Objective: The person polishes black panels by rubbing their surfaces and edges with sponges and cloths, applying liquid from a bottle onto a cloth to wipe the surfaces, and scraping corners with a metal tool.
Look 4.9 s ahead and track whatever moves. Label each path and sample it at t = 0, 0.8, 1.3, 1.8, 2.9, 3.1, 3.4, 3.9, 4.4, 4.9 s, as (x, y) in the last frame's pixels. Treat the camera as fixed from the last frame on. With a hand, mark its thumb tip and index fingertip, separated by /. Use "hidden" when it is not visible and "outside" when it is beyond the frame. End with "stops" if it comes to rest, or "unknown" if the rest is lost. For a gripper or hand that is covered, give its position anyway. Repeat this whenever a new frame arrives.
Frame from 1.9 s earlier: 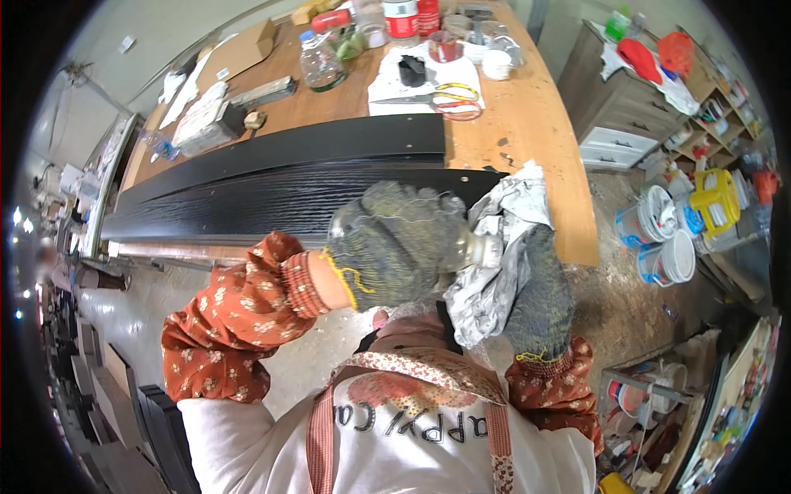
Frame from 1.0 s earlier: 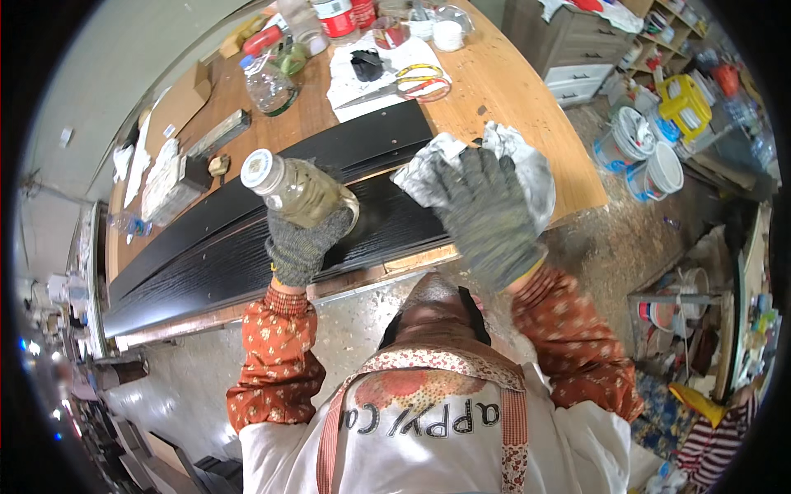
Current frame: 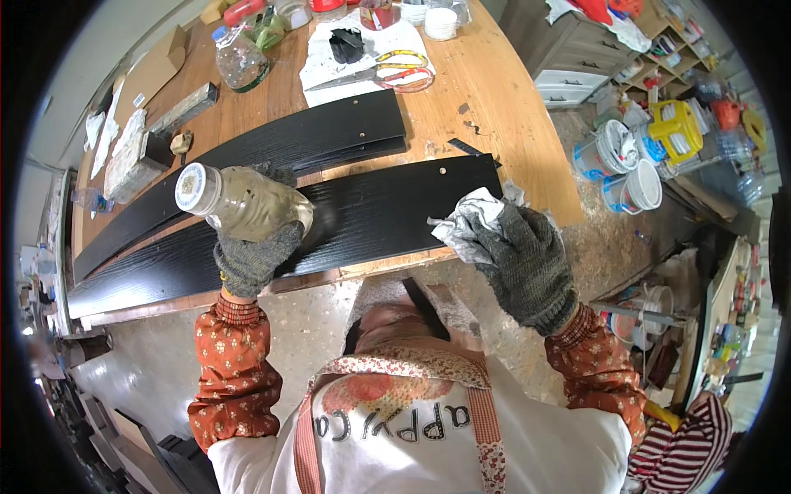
clear bottle of yellowish liquid with white cap: (245, 203) (234, 206) (229, 200) (233, 198) (227, 178) (235, 143) (181, 205) (193, 394) (180, 396) (164, 396)
stained white cloth: (476, 222) (475, 124) (475, 199) (470, 179) (380, 154) (337, 215) (396, 200) (136, 282) (169, 242) (103, 286)
left hand: (291, 231)/(266, 193) (282, 227)/(248, 193) (278, 224)/(251, 189) (281, 223)/(255, 186) (268, 181)/(223, 164) (288, 161)/(237, 144) (222, 219)/(180, 210) (207, 381)/(186, 381) (189, 391)/(177, 392) (171, 388)/(161, 388)
right hand: (482, 240)/(461, 215) (478, 147)/(457, 110) (494, 224)/(475, 190) (477, 199)/(474, 179) (393, 189)/(356, 160) (365, 226)/(335, 201) (423, 237)/(389, 206) (157, 289)/(135, 280) (194, 262)/(164, 243) (117, 293)/(101, 285)

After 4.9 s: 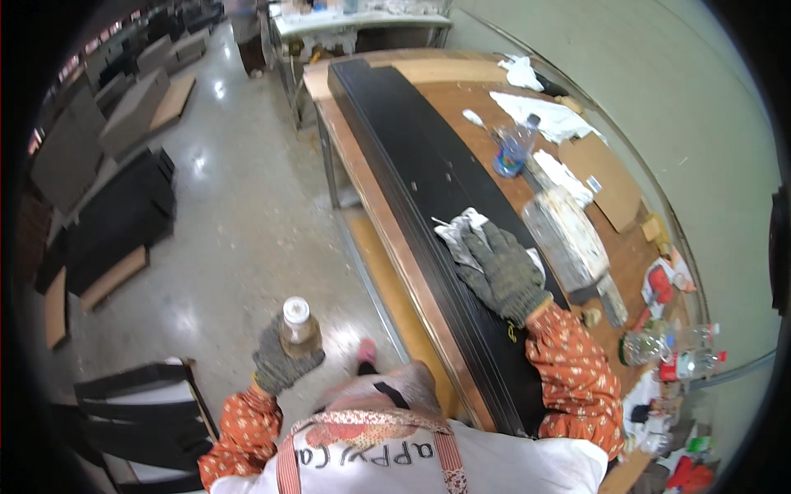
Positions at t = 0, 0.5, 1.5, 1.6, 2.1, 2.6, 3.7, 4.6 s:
clear bottle of yellowish liquid with white cap: (299, 331) (277, 226) (399, 103) (393, 107) (384, 101) stops
stained white cloth: (470, 237) (373, 105) (455, 169) (476, 225) (506, 279) (550, 365) (525, 328) (529, 328)
left hand: (323, 351)/(310, 323) (289, 249)/(273, 218) (402, 123)/(410, 98) (403, 126)/(410, 102) (390, 124)/(393, 99) (390, 125)/(391, 99) (389, 124)/(389, 100) (386, 126)/(387, 108)
right hand: (465, 271)/(470, 231) (372, 122)/(371, 111) (436, 168)/(459, 155) (470, 239)/(487, 218) (511, 293)/(520, 269) (548, 355)/(560, 361) (509, 333)/(535, 319) (509, 325)/(529, 314)

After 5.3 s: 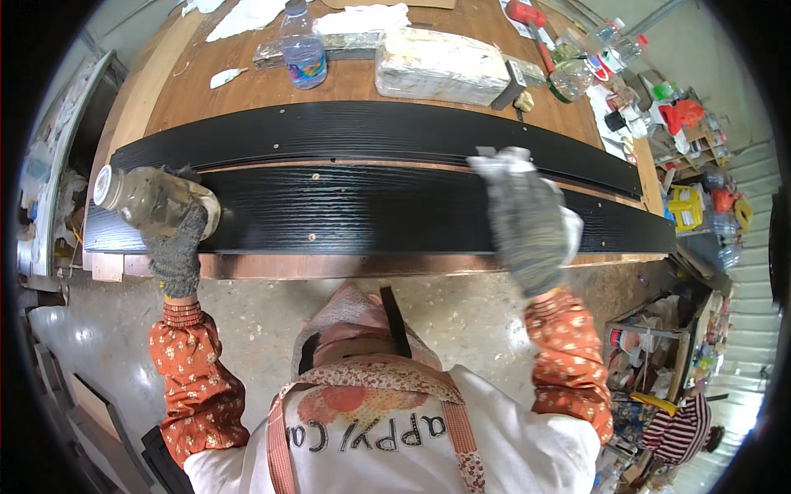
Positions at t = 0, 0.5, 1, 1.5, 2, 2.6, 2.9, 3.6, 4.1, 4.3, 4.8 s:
clear bottle of yellowish liquid with white cap: (157, 201) (197, 204) (210, 178) (346, 43) (352, 57) stops
stained white cloth: (513, 179) (274, 197) (258, 191) (526, 203) (483, 193) (538, 191) (469, 157) (328, 153) (263, 153) (352, 149) (208, 170)
left hand: (192, 213)/(154, 193) (193, 223)/(185, 168) (189, 187)/(206, 136) (366, 66)/(356, 43) (340, 87)/(335, 68) (205, 261)/(210, 175) (201, 259)/(205, 179) (211, 257)/(213, 178) (215, 254)/(225, 180) (175, 253)/(182, 173) (138, 250)/(132, 178)
right hand: (498, 204)/(496, 159) (275, 241)/(280, 194) (250, 215)/(268, 182) (549, 207)/(537, 174) (487, 218)/(508, 188) (514, 205)/(521, 181) (446, 183)/(450, 153) (339, 180)/(326, 138) (275, 183)/(262, 138) (341, 173)/(332, 139) (226, 216)/(212, 184)

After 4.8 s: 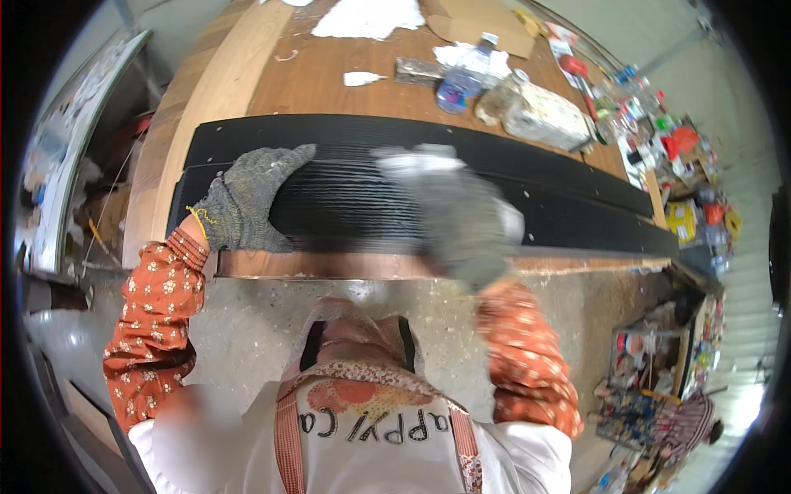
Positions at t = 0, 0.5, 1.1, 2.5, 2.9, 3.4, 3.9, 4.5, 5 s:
stained white cloth: (426, 168) (277, 177) (189, 198) (200, 157) (377, 158) (232, 159) (324, 146) (174, 222) (178, 211)
left hand: (286, 239)/(305, 149) (227, 230)/(233, 150) (186, 234)/(183, 220) (265, 243)/(244, 223) (262, 239)/(245, 221) (253, 240)/(240, 221) (260, 231)/(248, 211) (314, 234)/(316, 211) (311, 234)/(314, 212)
right hand: (445, 214)/(431, 182) (294, 217)/(282, 183) (203, 229)/(196, 198) (232, 172)/(211, 148) (397, 186)/(367, 157) (259, 175)/(240, 152) (351, 171)/(334, 138) (193, 223)/(172, 216) (197, 217)/(179, 211)

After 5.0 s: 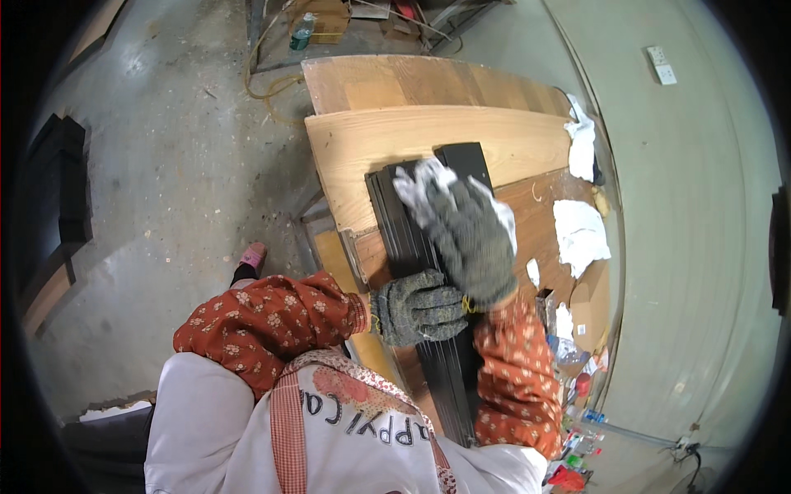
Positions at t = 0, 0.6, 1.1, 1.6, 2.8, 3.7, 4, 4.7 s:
stained white cloth: (433, 188) (523, 334) (440, 236) (508, 369) (502, 438) (507, 430) (506, 429) (467, 298)
left hand: (434, 325)/(459, 326) (430, 244)/(459, 234) (459, 230)/(470, 250) (467, 150)/(471, 166) (468, 271)/(495, 272) (476, 297)/(489, 272) (474, 295)/(485, 275) (415, 248)/(492, 229)
right hand: (434, 220)/(433, 189) (526, 350)/(536, 332) (389, 215)/(414, 193) (495, 387)/(513, 384) (496, 438)/(503, 439) (489, 428)/(500, 432) (487, 429)/(503, 432) (451, 270)/(456, 261)

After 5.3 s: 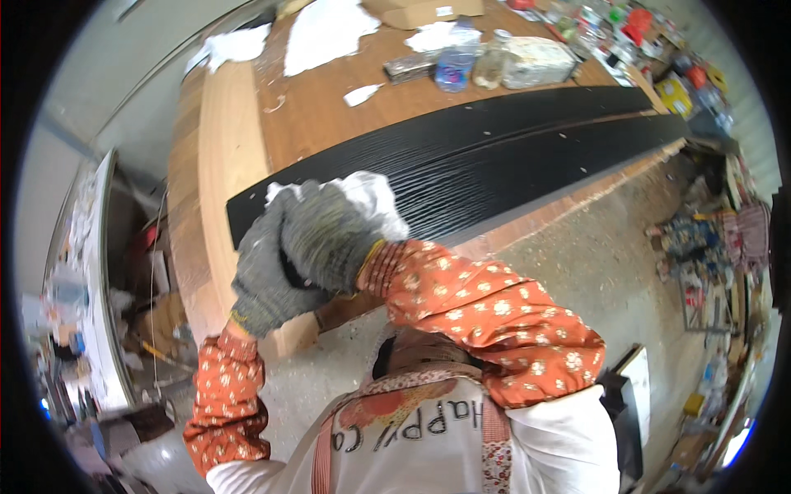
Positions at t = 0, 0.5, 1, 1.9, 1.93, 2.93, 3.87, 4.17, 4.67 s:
stained white cloth: (358, 198) (514, 171) (507, 153) (483, 153) (475, 155) (375, 166) (293, 326) (377, 231) (613, 138)
left hand: (333, 282)/(284, 196) (323, 288)/(292, 214) (311, 294)/(278, 221) (323, 290)/(299, 217) (322, 290)/(301, 221) (360, 292)/(352, 289) (407, 350)/(413, 336) (420, 331)/(430, 318) (551, 165)/(547, 132)
right hand: (301, 223)/(300, 209) (509, 204)/(508, 173) (519, 182)/(523, 162) (493, 187)/(500, 163) (491, 187)/(497, 162) (402, 187)/(378, 161) (291, 398)/(280, 395) (395, 265)/(363, 248) (612, 162)/(611, 144)

